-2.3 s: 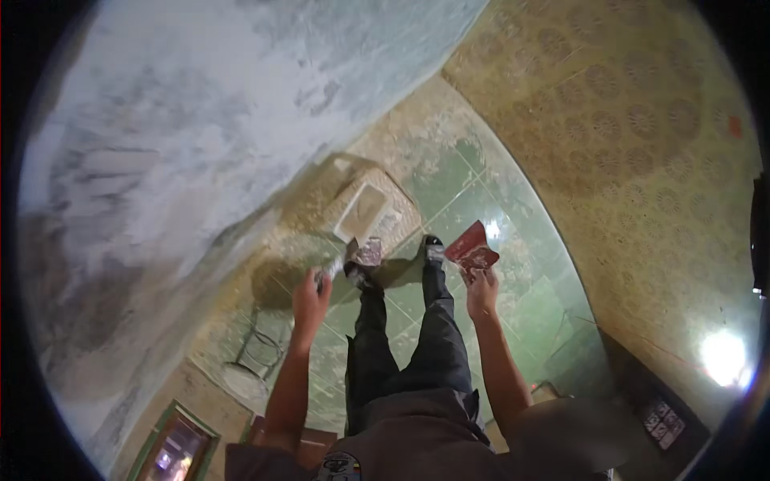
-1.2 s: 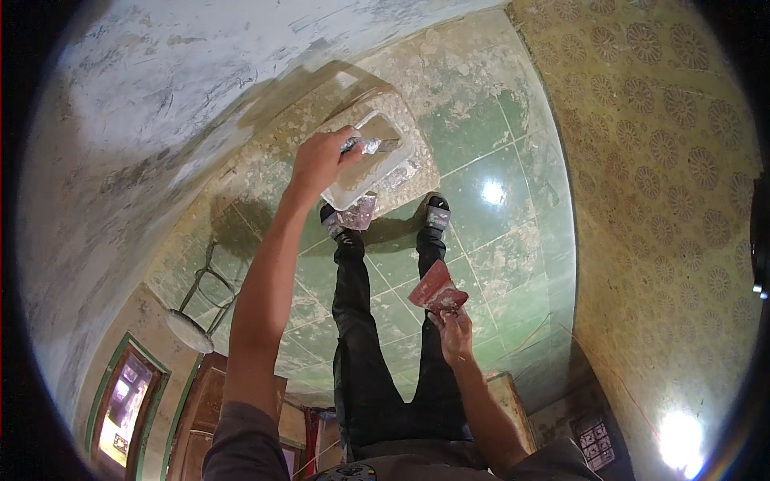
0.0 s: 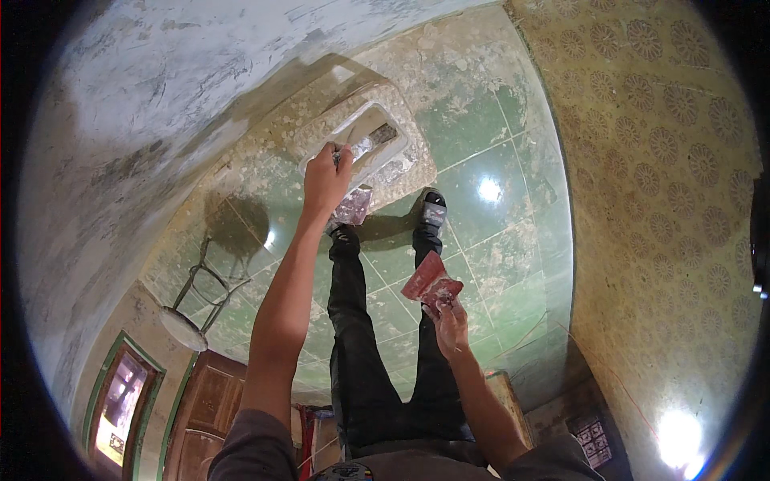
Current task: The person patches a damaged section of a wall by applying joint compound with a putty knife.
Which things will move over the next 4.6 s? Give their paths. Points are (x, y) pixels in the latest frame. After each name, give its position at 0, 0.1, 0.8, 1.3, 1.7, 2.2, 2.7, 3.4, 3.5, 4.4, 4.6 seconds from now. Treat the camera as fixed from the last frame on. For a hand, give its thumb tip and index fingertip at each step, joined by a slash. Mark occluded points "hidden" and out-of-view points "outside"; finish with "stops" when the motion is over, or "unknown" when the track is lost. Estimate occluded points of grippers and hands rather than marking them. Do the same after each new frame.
narrow metal putty knife: (360, 149) (360, 149) (354, 157) (346, 144) (358, 144) (343, 149) (360, 201) (328, 217) (329, 221) (345, 187) (348, 199)
red plastic putty spreader: (431, 283) (430, 282) (427, 279) (425, 276) (428, 276) (429, 272) (415, 206) (445, 178) (449, 175) (417, 202) (417, 208)
left hand: (349, 146)/(341, 152) (348, 147)/(342, 154) (325, 165)/(333, 169) (334, 148)/(329, 153) (347, 144)/(344, 151) (316, 161)/(323, 160) (323, 227)/(324, 204) (293, 240)/(299, 230) (290, 242)/(300, 234) (296, 227)/(309, 211) (307, 229)/(304, 208)
right hand: (439, 302)/(441, 287) (439, 303)/(442, 286) (435, 299)/(437, 283) (433, 297)/(436, 281) (436, 296)/(438, 280) (437, 291)/(439, 275) (445, 217)/(430, 202) (466, 207)/(458, 188) (466, 206)/(463, 186) (436, 226)/(434, 208) (445, 222)/(432, 201)

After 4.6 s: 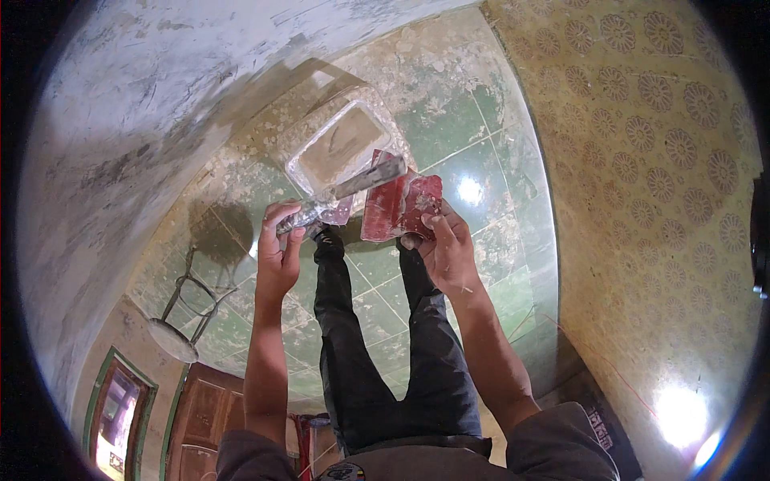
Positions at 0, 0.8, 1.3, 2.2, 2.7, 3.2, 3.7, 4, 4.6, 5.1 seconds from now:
narrow metal putty knife: (333, 196) (300, 227) (333, 463) outside outside outside hidden hidden hidden hidden
red plastic putty spreader: (401, 201) (485, 231) outside hidden hidden hidden hidden hidden hidden hidden
left hand: (295, 226)/(291, 205) (271, 277)/(279, 267) (323, 477)/(338, 466) outside/(310, 473) outside outside unknown
right hand: (428, 213)/(414, 194) (513, 266)/(498, 231) outside unknown

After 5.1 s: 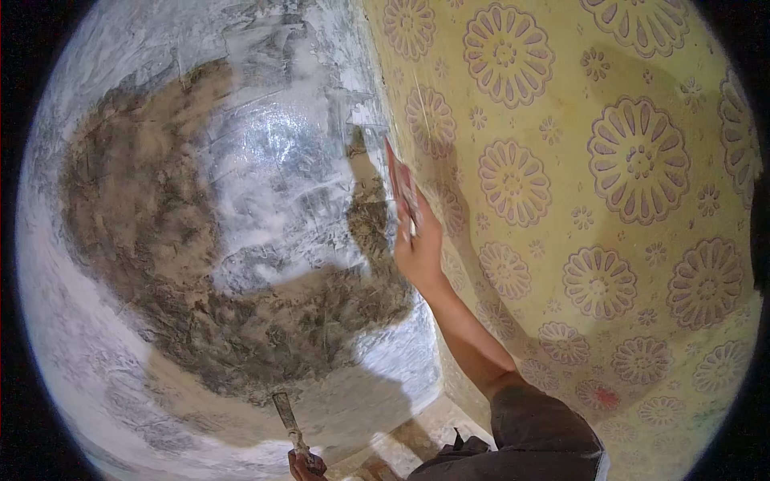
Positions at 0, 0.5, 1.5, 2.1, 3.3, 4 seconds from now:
narrow metal putty knife: (294, 433) (291, 437) (298, 442) (301, 442) (311, 448) (315, 448)
red plastic putty spreader: (402, 186) (352, 145) (339, 149) (359, 90) (333, 97) (364, 208)
left hand: (296, 451)/(307, 447) (294, 454)/(305, 452) (299, 459)/(311, 458) (303, 460)/(314, 460) (311, 464)/(321, 464) (316, 465)/(325, 466)
right hand: (406, 210)/(412, 173) (366, 191)/(362, 142) (356, 191)/(348, 143) (354, 140)/(357, 92) (351, 141)/(341, 94) (382, 232)/(358, 206)

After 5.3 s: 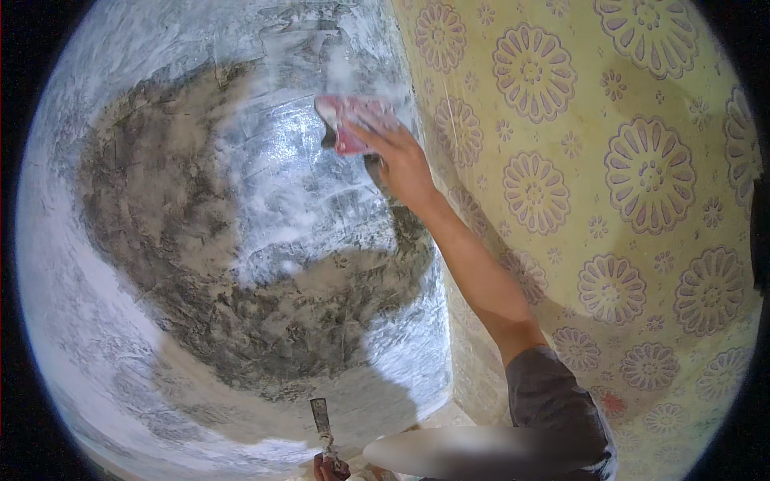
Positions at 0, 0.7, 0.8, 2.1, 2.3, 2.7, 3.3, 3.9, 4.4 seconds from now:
red plastic putty spreader: (356, 124) (359, 32) (361, 35) (364, 135) (369, 52) (366, 83) (367, 133) (378, 133) (389, 150)
right hand: (390, 149)/(355, 116) (390, 68)/(369, 29) (388, 75)/(364, 36) (398, 161)/(366, 126) (396, 97)/(374, 50) (392, 121)/(368, 79) (396, 166)/(368, 117) (397, 175)/(379, 124) (407, 189)/(392, 139)

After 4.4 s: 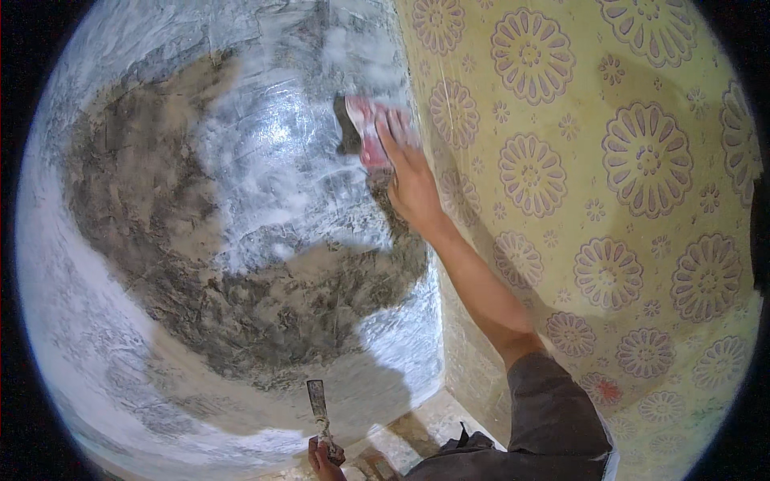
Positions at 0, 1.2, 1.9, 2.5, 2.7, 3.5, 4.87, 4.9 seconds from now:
narrow metal putty knife: (321, 420) (320, 424) (328, 419) (332, 417) (326, 422) (326, 417) (338, 415) (338, 414)
red plastic putty spreader: (380, 131) (399, 212) (392, 198) (392, 229) (394, 232) (396, 207) (401, 199) (398, 192)
right hand: (398, 171)/(383, 120) (416, 242)/(401, 207) (410, 238)/(398, 199) (409, 258)/(395, 222) (408, 263)/(397, 225) (411, 238)/(401, 201) (420, 238)/(410, 201) (417, 230)/(406, 192)

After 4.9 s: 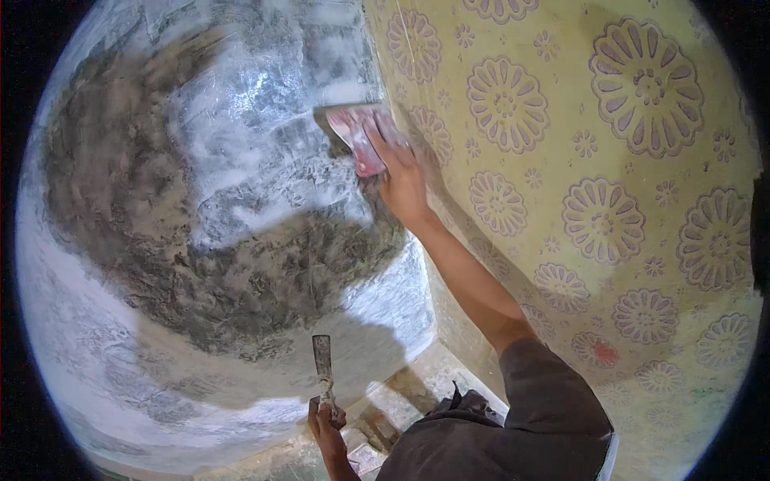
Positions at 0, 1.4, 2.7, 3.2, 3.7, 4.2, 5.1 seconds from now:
red plastic putty spreader: (363, 137) (349, 115) (365, 156) (366, 145) (368, 158) (381, 187) (382, 199)
left hand: (321, 405)/(322, 397) (327, 407)/(331, 404) (326, 411)/(325, 401) (330, 404)/(336, 402) (333, 400)/(339, 397) (332, 404)/(334, 400) (328, 399)/(331, 394)
right hand: (388, 177)/(372, 136) (382, 146)/(359, 105) (387, 186)/(370, 152) (388, 180)/(377, 139) (390, 186)/(377, 146) (400, 206)/(389, 172) (399, 221)/(383, 185)

